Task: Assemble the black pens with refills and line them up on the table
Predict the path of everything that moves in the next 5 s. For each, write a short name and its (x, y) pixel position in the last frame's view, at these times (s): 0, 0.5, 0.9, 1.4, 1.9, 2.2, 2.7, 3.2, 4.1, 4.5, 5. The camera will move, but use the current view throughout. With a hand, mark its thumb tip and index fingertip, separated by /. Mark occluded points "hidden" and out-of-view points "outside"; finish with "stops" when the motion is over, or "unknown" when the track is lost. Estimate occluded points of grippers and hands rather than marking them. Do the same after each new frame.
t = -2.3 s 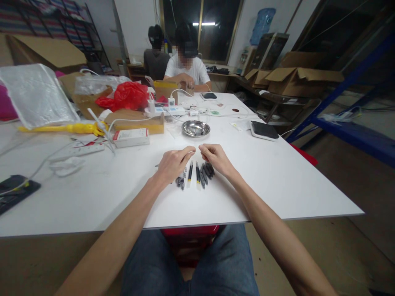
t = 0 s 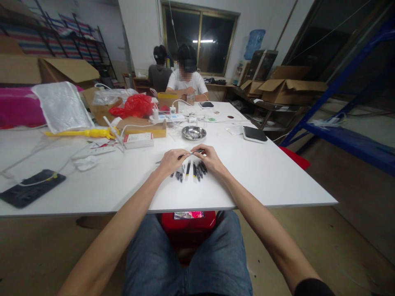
clear pen barrel with black grip: (175, 158) (175, 159) (176, 159) (181, 157) (180, 158) (179, 155) (178, 150) (184, 152) stops
black pen top section: (199, 151) (198, 153) (199, 152) (196, 153) (194, 156) (193, 154) (195, 160) (200, 149) (197, 150) stops
left hand: (189, 155)/(191, 156) (190, 155)/(191, 158) (190, 156)/(191, 158) (191, 156)/(191, 151) (190, 159)/(196, 143) (190, 160)/(200, 141) (190, 165)/(204, 145) (186, 151)/(186, 153) stops
right hand: (193, 153)/(192, 152) (194, 150)/(195, 156) (193, 151)/(193, 154) (195, 157)/(191, 153) (189, 156)/(186, 157) (187, 155)/(186, 157) (186, 158)/(188, 160) (194, 148)/(194, 146) (193, 150)/(194, 150) (195, 146)/(197, 158) (195, 150)/(196, 153)

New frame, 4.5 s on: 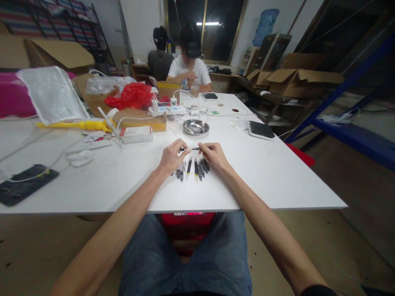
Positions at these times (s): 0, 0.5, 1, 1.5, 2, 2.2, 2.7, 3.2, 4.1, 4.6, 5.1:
left hand: (191, 150)/(187, 150) (190, 148)/(187, 151) (188, 148)/(187, 148) (189, 148)/(188, 150) (189, 148)/(188, 151) (189, 149)/(188, 150) (190, 149)/(189, 151) (192, 149)/(191, 149) (187, 147)/(186, 151) (186, 148)/(186, 150) (182, 147)/(182, 147)
right hand: (198, 143)/(200, 155) (198, 147)/(199, 150) (196, 147)/(197, 148) (198, 146)/(199, 152) (198, 146)/(197, 151) (197, 147)/(197, 151) (198, 146)/(198, 151) (200, 141)/(200, 153) (199, 145)/(199, 149) (198, 149)/(198, 151) (201, 151)/(199, 151)

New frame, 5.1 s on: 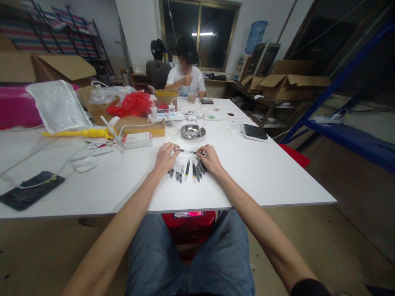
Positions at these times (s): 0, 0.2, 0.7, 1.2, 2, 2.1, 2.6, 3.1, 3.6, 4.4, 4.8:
clear pen barrel with black grip: (172, 172) (172, 172) (172, 172) (172, 172) (172, 172) (172, 172) (171, 170) (165, 150) (172, 147) (167, 150) (165, 150)
left hand: (179, 151)/(180, 150) (179, 151)/(180, 150) (180, 152)/(181, 153) (178, 154)/(179, 154) (171, 158)/(173, 154) (171, 164)/(172, 159) (169, 170)/(169, 168) (166, 152)/(170, 142) (177, 148)/(182, 141) (173, 149)/(180, 147) (174, 148)/(179, 147)
right hand: (197, 153)/(196, 154) (197, 154)/(196, 155) (199, 153)/(197, 154) (198, 155)/(196, 156) (192, 156)/(192, 158) (189, 159)/(189, 162) (184, 173)/(183, 161) (193, 161)/(193, 160) (192, 162)/(193, 160) (192, 187)/(183, 164) (193, 187)/(183, 159)

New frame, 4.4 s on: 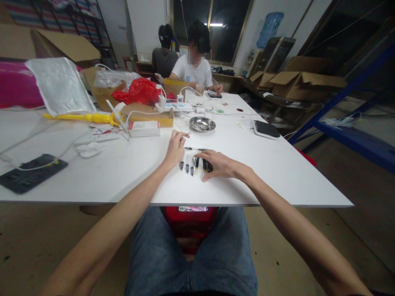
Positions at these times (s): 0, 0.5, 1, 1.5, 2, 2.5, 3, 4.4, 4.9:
clear pen barrel with black grip: (183, 138) (183, 138) (183, 138) (184, 138) (185, 144) (193, 147) (196, 147) (191, 147) (190, 144)
black pen refill: hidden hidden hidden (203, 162) (209, 125) (210, 130) (207, 136) (199, 141) (201, 139)
left hand: (184, 140)/(190, 138) (185, 139)/(191, 139) (185, 139)/(191, 138) (186, 140)/(190, 140) (192, 140)/(193, 143) (198, 145)/(201, 141) (200, 147)/(204, 147) (198, 146)/(200, 146) (197, 144)/(196, 147)
right hand: (203, 181)/(194, 157) (203, 181)/(193, 151) (202, 180)/(194, 145) (202, 177)/(197, 142) (202, 137)/(216, 107) (203, 140)/(207, 126) (201, 143)/(204, 134) (201, 141)/(196, 140) (206, 136)/(207, 137)

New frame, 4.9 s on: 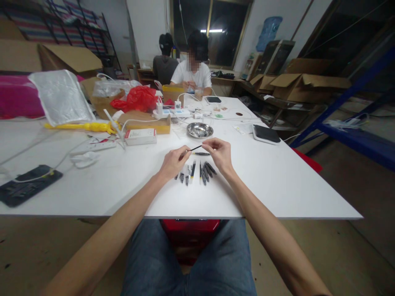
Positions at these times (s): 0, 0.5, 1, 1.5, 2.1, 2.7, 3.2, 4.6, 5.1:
black pen refill: (196, 148) (194, 154) (190, 149) (191, 151) (191, 153) (191, 152) (191, 153) (192, 157) hidden
right hand: (200, 145)/(201, 145) (192, 151)/(196, 159) (190, 167)/(192, 166) (189, 165)/(191, 165) (187, 163)/(191, 164) (198, 150)/(202, 150) (194, 152)/(198, 149) (191, 154)/(196, 157) (207, 162)/(208, 163)

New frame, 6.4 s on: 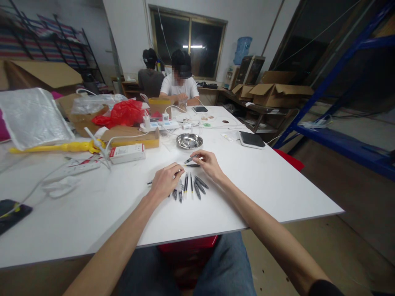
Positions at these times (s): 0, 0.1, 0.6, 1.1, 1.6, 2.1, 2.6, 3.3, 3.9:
clear pen barrel with black grip: (175, 174) (173, 174) (174, 173) (176, 172) (170, 173) (178, 163) (178, 168) stops
black pen top section: (192, 160) (192, 161) (193, 166) (190, 170) (189, 173) (191, 164) (191, 167) stops
left hand: (183, 171)/(184, 173) (182, 170)/(183, 173) (183, 170)/(184, 172) (181, 172)/(184, 166) (187, 179)/(194, 165) (180, 166)/(181, 161) (179, 168)/(179, 169) (183, 169)/(182, 169) (184, 170)/(182, 170)
right hand: (192, 158)/(191, 158) (193, 159)/(191, 158) (192, 164)/(191, 163) (188, 170)/(186, 169) (187, 166)/(188, 178) (196, 156)/(196, 170) (189, 167)/(190, 165) (190, 163)/(191, 172) (189, 165)/(189, 168)

